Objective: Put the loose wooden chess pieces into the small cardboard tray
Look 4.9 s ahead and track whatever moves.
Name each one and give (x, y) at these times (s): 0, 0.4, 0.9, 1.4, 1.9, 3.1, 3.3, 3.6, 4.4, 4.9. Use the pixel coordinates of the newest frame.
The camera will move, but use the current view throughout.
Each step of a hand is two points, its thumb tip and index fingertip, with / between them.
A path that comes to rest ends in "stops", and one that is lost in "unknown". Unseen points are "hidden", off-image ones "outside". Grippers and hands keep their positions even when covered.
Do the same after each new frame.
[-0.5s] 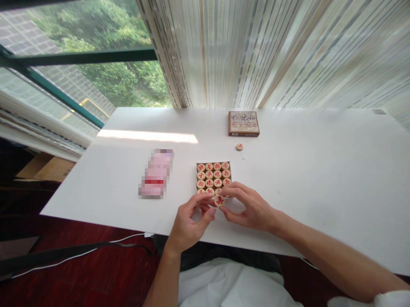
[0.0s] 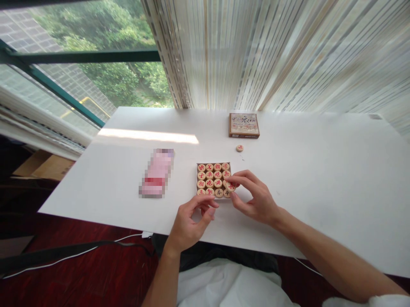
round wooden chess piece with red character: (231, 186) (229, 187) (217, 205) (225, 185) (220, 192) stops
round wooden chess piece with red character: (240, 148) (240, 148) (240, 148) (240, 148) (240, 148) (240, 148) (240, 148) (240, 148) (240, 148) (241, 160)
left hand: (212, 209)/(213, 199) (212, 209)/(214, 200) (213, 209)/(213, 200) (212, 208)/(212, 201) (212, 209)/(213, 202) (213, 210)/(215, 204) (213, 210)/(215, 204) (213, 209)/(215, 204) (217, 208)/(220, 195) (217, 209)/(221, 200)
right hand: (232, 193)/(226, 180) (229, 194)/(226, 182) (221, 209)/(212, 202) (233, 192)/(219, 184) (225, 197)/(218, 191) (229, 196)/(222, 195) (228, 197)/(219, 196) (234, 188)/(226, 186) (247, 162)/(242, 148) (243, 166)/(240, 159)

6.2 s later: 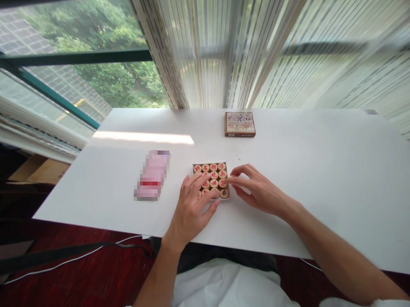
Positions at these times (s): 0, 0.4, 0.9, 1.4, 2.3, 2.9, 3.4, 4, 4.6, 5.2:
round wooden chess piece with red character: (224, 182) (226, 191) (218, 203) (218, 202) (217, 200) (228, 181) (231, 179) (231, 176) (224, 193) (224, 193)
left hand: (215, 200)/(220, 193) (214, 200)/(214, 191) (215, 204)/(215, 197) (216, 207)/(216, 197) (216, 206)/(216, 195) (201, 200)/(194, 180) (202, 200)/(196, 180) (201, 199)/(197, 182) stops
right hand: (236, 186)/(224, 184) (228, 198)/(229, 184) (221, 214)/(218, 198) (222, 210)/(219, 199) (223, 208)/(218, 201) (232, 184)/(226, 183) (232, 183)/(228, 182) (233, 179)/(234, 175) (222, 193)/(225, 194) (231, 181)/(227, 180)

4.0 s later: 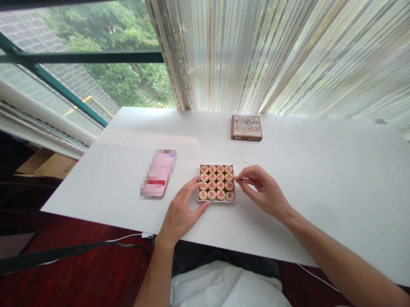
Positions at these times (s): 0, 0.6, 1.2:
round wooden chess piece with red character: (238, 178) (230, 195) (229, 195)
right hand: (239, 182)/(240, 178) (228, 195)/(230, 197) (237, 184)/(233, 182)

